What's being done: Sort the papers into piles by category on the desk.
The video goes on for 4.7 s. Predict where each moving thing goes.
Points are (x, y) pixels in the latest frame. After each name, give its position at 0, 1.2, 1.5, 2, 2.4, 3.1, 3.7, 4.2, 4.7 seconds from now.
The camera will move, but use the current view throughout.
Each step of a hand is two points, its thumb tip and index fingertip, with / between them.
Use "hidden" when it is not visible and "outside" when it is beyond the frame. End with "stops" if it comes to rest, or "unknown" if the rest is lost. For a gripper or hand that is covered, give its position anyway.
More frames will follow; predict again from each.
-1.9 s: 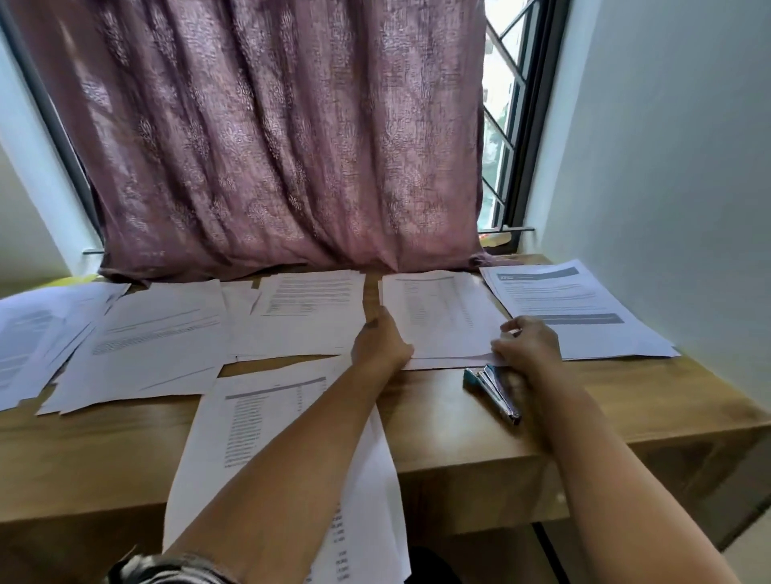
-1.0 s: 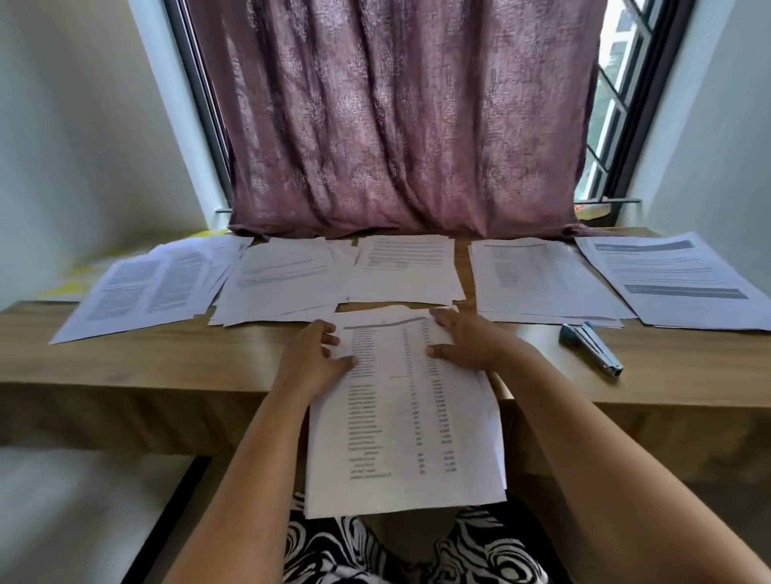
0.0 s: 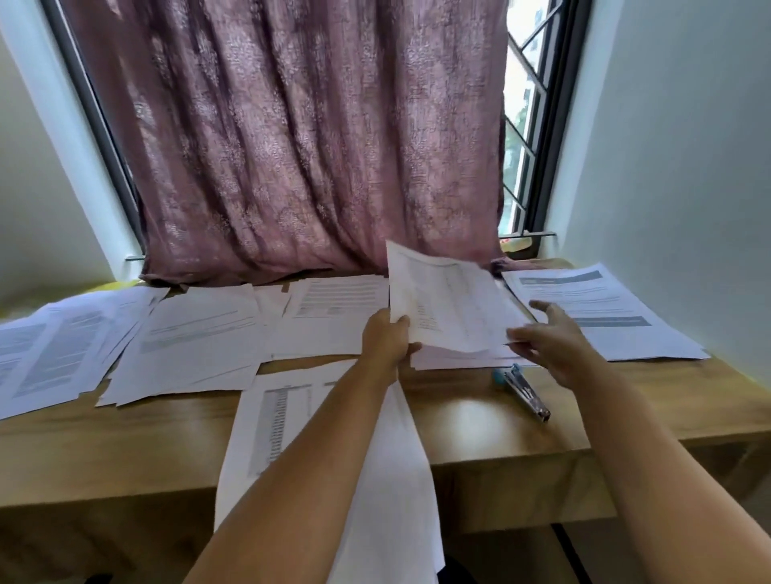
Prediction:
sheet with long table of figures: (453, 301) (464, 323) stops
sheet with narrow shaded table: (316, 452) (333, 481) (329, 483) (325, 486) (324, 469) (330, 454) (322, 430) (297, 409) (276, 393)
left hand: (402, 315)/(404, 311) (264, 451)/(242, 415) (260, 450)/(243, 420) (260, 449)/(238, 417) (267, 445)/(215, 402) (267, 433)/(233, 410) (266, 432)/(244, 405) (243, 430)/(243, 418) (246, 402)/(242, 389)
right hand: (508, 333)/(524, 309) (352, 422)/(364, 364) (348, 407)/(367, 353) (366, 407)/(381, 355) (382, 393)/(383, 371) (397, 371)/(402, 360) (393, 354)/(401, 353) (374, 378)/(383, 362) (371, 390)/(386, 357)

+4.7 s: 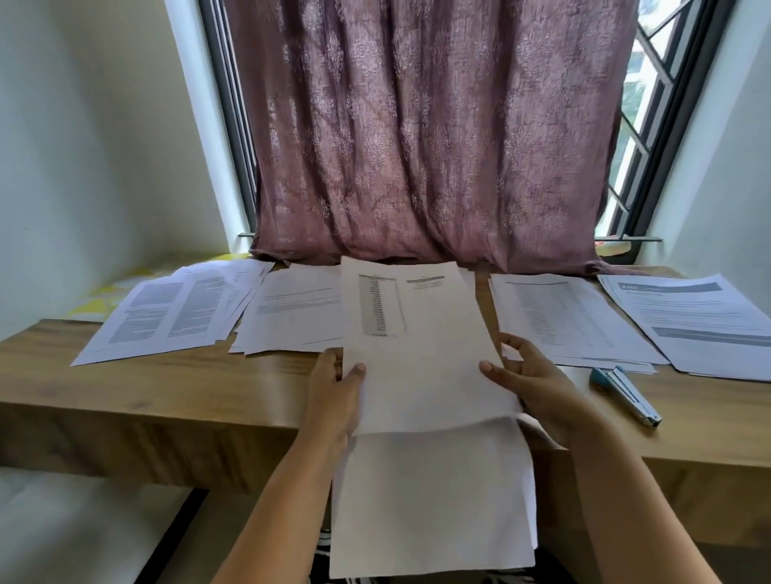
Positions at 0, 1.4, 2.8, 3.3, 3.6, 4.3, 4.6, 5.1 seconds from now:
sheet with narrow shaded table: (422, 349) (576, 331) stops
sheet with multi-column table: (431, 496) (437, 455) (479, 380) (385, 346) (365, 416) (401, 276) (614, 250) (650, 317)
left hand: (360, 363)/(358, 352) (368, 392)/(355, 374) (341, 348)/(335, 341) (360, 334)/(350, 318) (303, 372)/(304, 363) (369, 270)/(367, 255) (520, 301)/(548, 267) (531, 350)/(574, 319)
right hand: (479, 368)/(489, 340) (461, 381)/(467, 345) (520, 313)/(528, 313) (428, 327)/(411, 305) (477, 382)/(502, 380) (534, 267)/(503, 290) (680, 275)/(581, 298) (630, 326)/(631, 304)

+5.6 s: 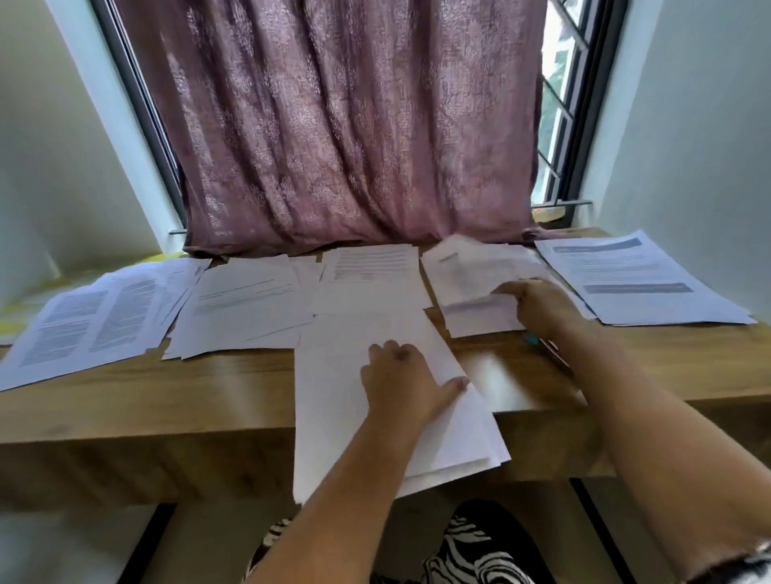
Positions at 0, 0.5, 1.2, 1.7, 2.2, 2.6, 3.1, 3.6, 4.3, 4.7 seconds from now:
sheet with multi-column table: (494, 283) (506, 326) (506, 326) (506, 326) (506, 326) (506, 326) (506, 326) (506, 326) hidden hidden
sheet with long two-part table: hidden hidden hidden (349, 259) (373, 267) (384, 302) (457, 269) (413, 296) (503, 280) (504, 284)
sheet with short table at top: (379, 397) (379, 397) (368, 400) (342, 410) (318, 419) (299, 427) (340, 323) (481, 237) hidden hidden
title page sheet: hidden hidden (380, 453) (380, 453) (380, 453) (380, 453) (380, 453) (380, 453) (380, 453) (399, 403)
left hand: (468, 374)/(407, 348) (421, 366)/(390, 346) (371, 441)/(378, 415) (280, 242)/(279, 242) (292, 274)/(308, 289) (317, 323)/(318, 322) (295, 325)/(299, 321) (335, 275)/(361, 283) (472, 284)/(455, 268) (345, 371)/(308, 358)
right hand: (530, 307)/(494, 294) (465, 336)/(462, 329) (442, 360)/(453, 361) (415, 309)/(459, 232) (436, 285)/(437, 276) (451, 311)/(456, 307) (510, 303)/(507, 300) (490, 287)/(497, 282) (538, 293)/(549, 275) (439, 355)/(448, 350)

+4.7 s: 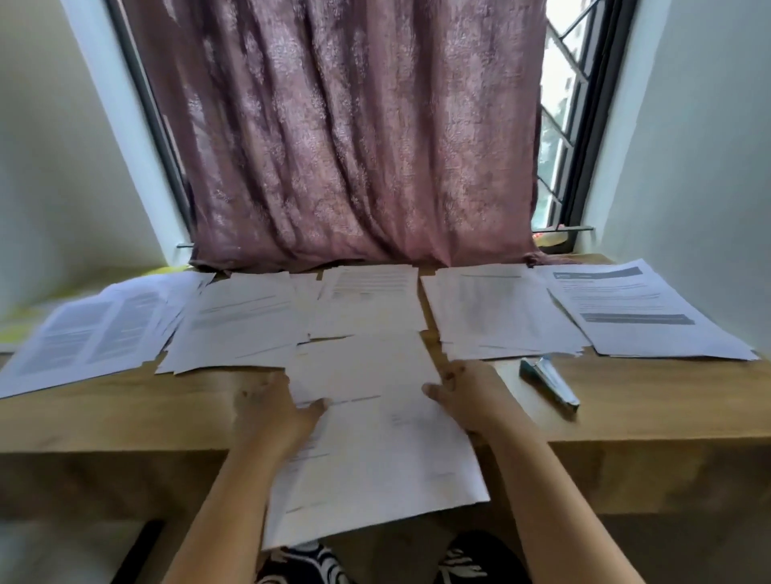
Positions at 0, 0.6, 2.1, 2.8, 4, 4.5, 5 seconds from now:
title page sheet: (373, 434) (353, 450) (250, 304) (63, 347) (91, 339) stops
form sheet with gray box: hidden hidden (375, 409) (375, 409) (375, 409) (379, 430) (380, 434)
left hand: (332, 394)/(296, 379) (297, 423)/(275, 407) (187, 388)/(179, 376) (14, 401)/outside (263, 391)/(242, 389) (334, 409)/(295, 392) (334, 417)/(287, 392)
right hand: (427, 382)/(437, 376) (407, 418)/(436, 395) (296, 323)/(311, 317) (120, 357)/(123, 346) (415, 363)/(422, 370) (400, 406)/(436, 384) (401, 413)/(433, 397)

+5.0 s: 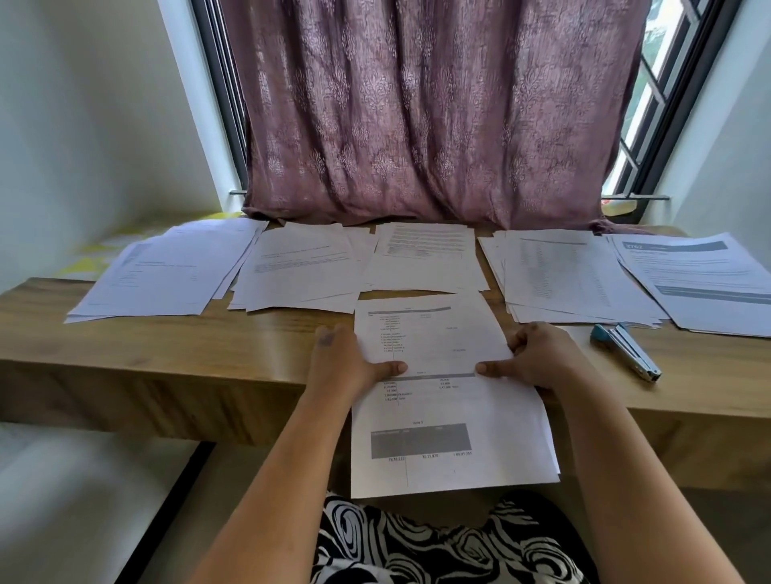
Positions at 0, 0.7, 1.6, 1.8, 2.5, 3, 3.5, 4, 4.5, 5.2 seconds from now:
title page sheet: (163, 273) (163, 273) (163, 273) (163, 273) (163, 273) (163, 273) (163, 273) (163, 273) (163, 273) (181, 277)
form sheet with gray box: (443, 385) (467, 373) (543, 280) (551, 275) (617, 265) hidden hidden hidden hidden hidden
sheet with half-page table: hidden hidden (432, 337) (434, 339) (490, 255) (579, 272) stops
teal and silver stapler: (625, 352) (625, 352) (625, 352) (625, 352) (625, 352) (625, 352) (687, 337) (694, 337) hidden hidden
left hand: (407, 363)/(358, 337) (403, 346)/(357, 339) (379, 331)/(355, 328) (411, 347)/(361, 327) (452, 258)/(448, 257) (556, 306)/(525, 272) (568, 306)/(557, 281) (369, 291)/(351, 271) (142, 311)/(97, 308) (146, 269)/(127, 280)
right hand: (473, 366)/(504, 354) (511, 339)/(518, 336) (523, 280)/(547, 269) (507, 298)/(538, 282) (533, 290)/(574, 262) (603, 295)/(648, 277) (677, 346)/(695, 334) (395, 306)/(399, 284) (235, 299)/(241, 283) (171, 294)/(191, 285)

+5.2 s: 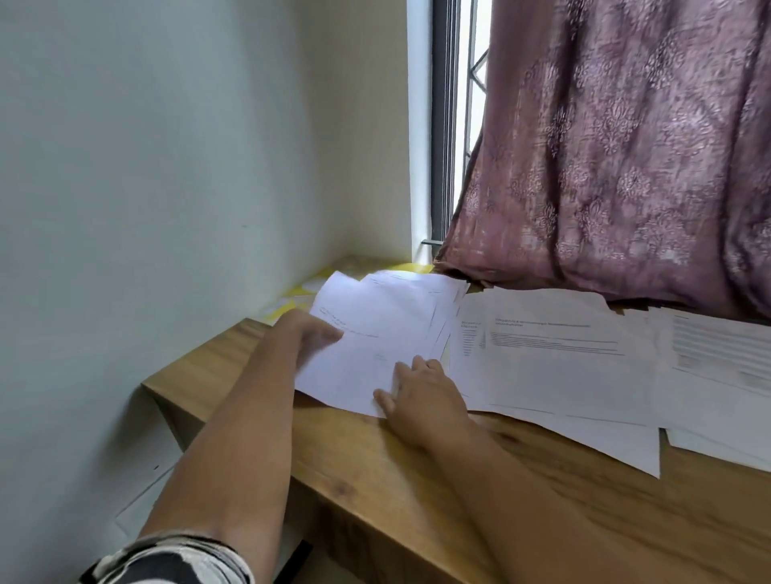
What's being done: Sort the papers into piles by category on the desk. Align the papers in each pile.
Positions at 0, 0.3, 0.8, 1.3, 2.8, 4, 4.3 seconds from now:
title page sheet: (373, 343) (382, 338) (353, 368) (377, 349) outside outside outside
stack of printed text pages: (379, 338) (387, 334) (360, 360) (384, 342) outside outside outside
left hand: (348, 337)/(326, 342) (343, 345)/(345, 332) (321, 371)/(317, 353) (359, 340)/(310, 316) (665, 306)/(599, 268) outside/(754, 465) outside
right hand: (377, 383)/(394, 368) (389, 373)/(398, 362) (401, 370)/(426, 354) (392, 374)/(402, 369) outside outside outside

